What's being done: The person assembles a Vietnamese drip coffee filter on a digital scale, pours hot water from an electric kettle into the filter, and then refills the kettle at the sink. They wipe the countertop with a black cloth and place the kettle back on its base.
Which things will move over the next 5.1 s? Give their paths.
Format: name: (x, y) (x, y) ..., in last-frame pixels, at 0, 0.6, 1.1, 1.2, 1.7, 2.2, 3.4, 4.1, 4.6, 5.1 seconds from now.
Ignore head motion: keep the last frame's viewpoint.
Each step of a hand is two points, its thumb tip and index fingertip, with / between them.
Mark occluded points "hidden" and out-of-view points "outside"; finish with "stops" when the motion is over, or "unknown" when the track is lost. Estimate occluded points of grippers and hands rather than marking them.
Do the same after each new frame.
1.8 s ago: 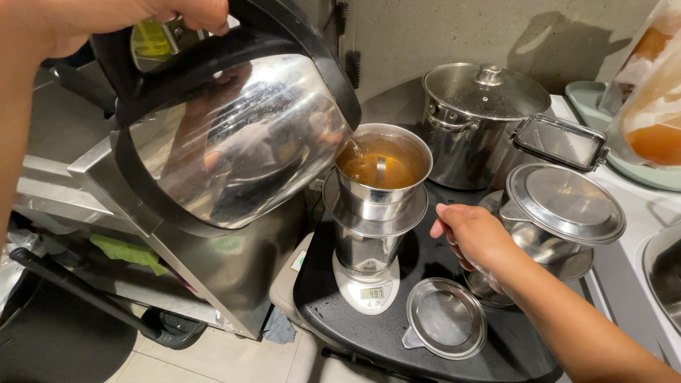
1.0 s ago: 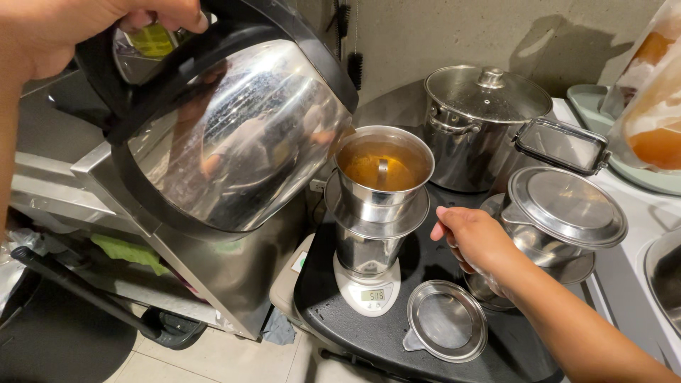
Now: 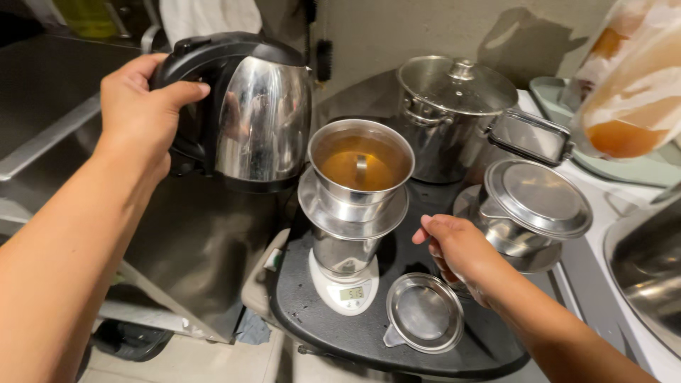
steel electric kettle with black handle: (251, 113) (322, 107) (338, 108) (336, 109) (348, 110) stops
round steel filter lid: (425, 312) (425, 312) (425, 312) (425, 312) (425, 312) (416, 315) (471, 218) (356, 149) (355, 156) (356, 157)
left hand: (204, 89)/(194, 71) (304, 118)/(290, 105) (319, 144)/(308, 131) (315, 150)/(306, 136) (278, 192)/(275, 187) (299, 281)/(303, 278) (383, 256)/(385, 278) (309, 125)/(300, 130) (310, 136)/(301, 141) (308, 146)/(290, 181)
right hand: (428, 219)/(422, 241) (429, 218)/(421, 241) (424, 216)/(416, 237) (422, 215)/(413, 236) (398, 315)/(421, 317) (381, 368)/(394, 332) (533, 150)/(534, 173) (406, 125)/(406, 136) (402, 133)/(404, 144) (411, 134)/(408, 173)

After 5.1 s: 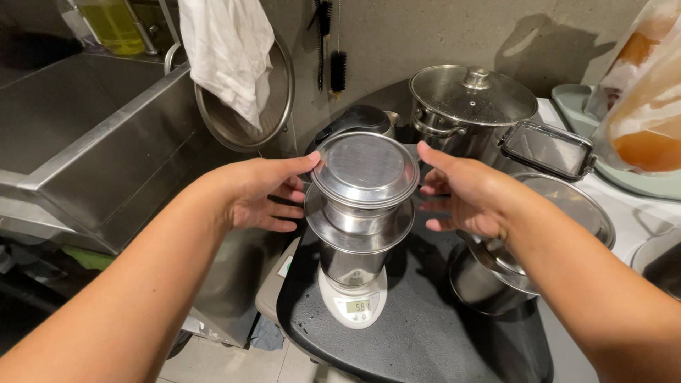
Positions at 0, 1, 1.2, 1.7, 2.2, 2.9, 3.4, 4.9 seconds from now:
steel electric kettle with black handle: (356, 120) (356, 120) (356, 120) (356, 120) (356, 120) (345, 139) (333, 127) outside
steel drip coffee filter with cup: (360, 219) (370, 216) (384, 203) (415, 190) (417, 193) (392, 174) (392, 174) hidden
round steel filter lid: (365, 168) (378, 162) (395, 148) (427, 142) (428, 143) (383, 113) (383, 113) hidden
left hand: (316, 158)/(301, 190) (331, 168)/(314, 196) (350, 153)/(329, 184) (388, 150)/(364, 175) (393, 152)/(365, 179) (326, 133)/(328, 162) (328, 113)/(331, 143) outside
right hand: (421, 145)/(418, 184) (417, 145)/(416, 180) (433, 131)/(430, 165) (454, 122)/(446, 155) (452, 131)/(448, 164) (392, 124)/(394, 101) (345, 181)/(339, 169) outside

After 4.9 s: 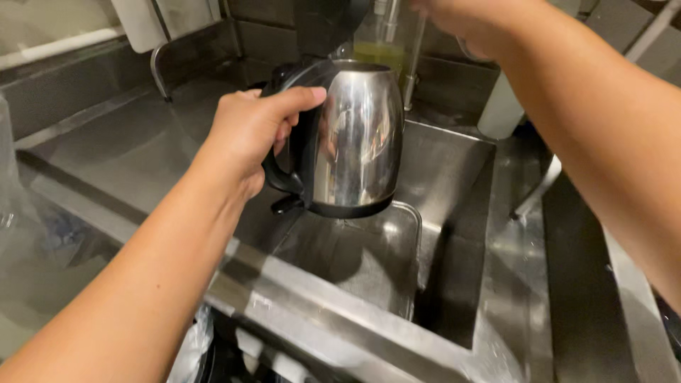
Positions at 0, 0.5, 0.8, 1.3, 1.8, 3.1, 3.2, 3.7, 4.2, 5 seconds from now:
steel electric kettle with black handle: (346, 140) (268, 76) (269, 60) (282, 64) (283, 76) (280, 80) stops
left hand: (316, 96)/(288, 115) (278, 71)/(256, 88) (257, 47)/(228, 70) (240, 30)/(219, 51) (279, 75)/(260, 89) (295, 95)/(277, 107) stops
right hand: outside/(406, 6) (424, 73)/(414, 75) (407, 73)/(400, 75) (404, 78)/(398, 82) (419, 96)/(414, 104) (405, 95)/(395, 101) (406, 92)/(396, 98) (402, 74)/(389, 80) (401, 75)/(387, 82) (405, 86)/(420, 90)

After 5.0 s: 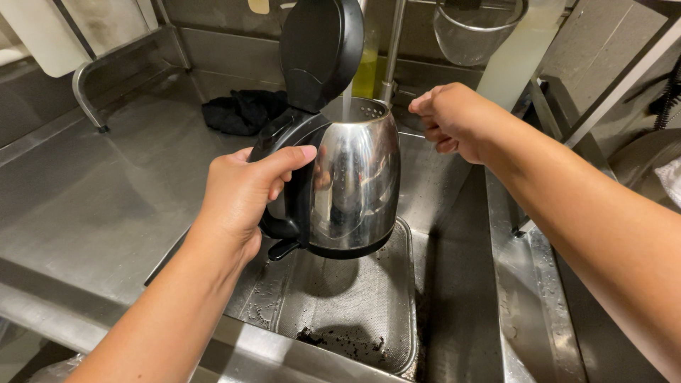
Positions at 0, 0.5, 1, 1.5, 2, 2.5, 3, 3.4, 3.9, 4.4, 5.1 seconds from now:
steel electric kettle with black handle: (345, 181) (345, 182) (346, 185) (347, 187) (345, 189) (345, 191) (348, 192) (346, 193) stops
right hand: (411, 104)/(431, 109) (413, 104)/(422, 115) (408, 111)/(412, 120) (408, 113)/(410, 123) (410, 116)/(409, 125) (410, 117)/(409, 127) (412, 118)/(411, 129) (410, 121)/(409, 131) (413, 125)/(411, 135) stops

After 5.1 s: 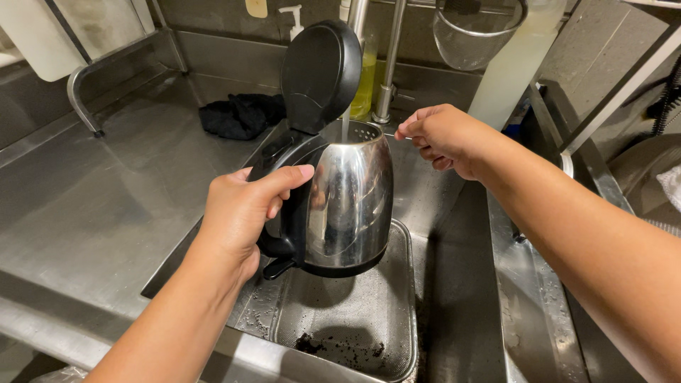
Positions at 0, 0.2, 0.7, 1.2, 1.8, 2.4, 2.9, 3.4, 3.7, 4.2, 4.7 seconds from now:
left hand: (306, 174)/(288, 186) (306, 174)/(286, 186) (306, 176)/(285, 189) (304, 175)/(283, 189) (301, 174)/(280, 188) (302, 174)/(281, 191) (300, 177)/(283, 193) (304, 181)/(287, 196) (303, 179)/(284, 195) (299, 175)/(282, 191) (293, 175)/(276, 192)
right hand: (405, 130)/(402, 138) (405, 130)/(403, 139) (405, 132)/(401, 140) (406, 131)/(404, 138) (412, 144)/(410, 150) (409, 142)/(406, 145) (407, 146)/(403, 151) (415, 135)/(403, 143) (407, 129)/(395, 139) (401, 117)/(400, 116) (408, 106)/(400, 109)

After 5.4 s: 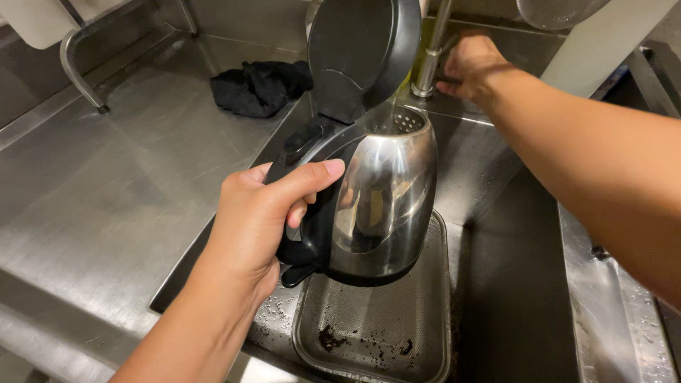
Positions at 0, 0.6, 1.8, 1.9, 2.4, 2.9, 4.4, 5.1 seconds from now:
steel electric kettle with black handle: (375, 199) (405, 265) hidden hidden hidden hidden outside hidden
left hand: (334, 168)/(314, 190) (325, 196)/(295, 222) unknown
right hand: (457, 50)/(447, 57) (472, 74)/(472, 70) unknown

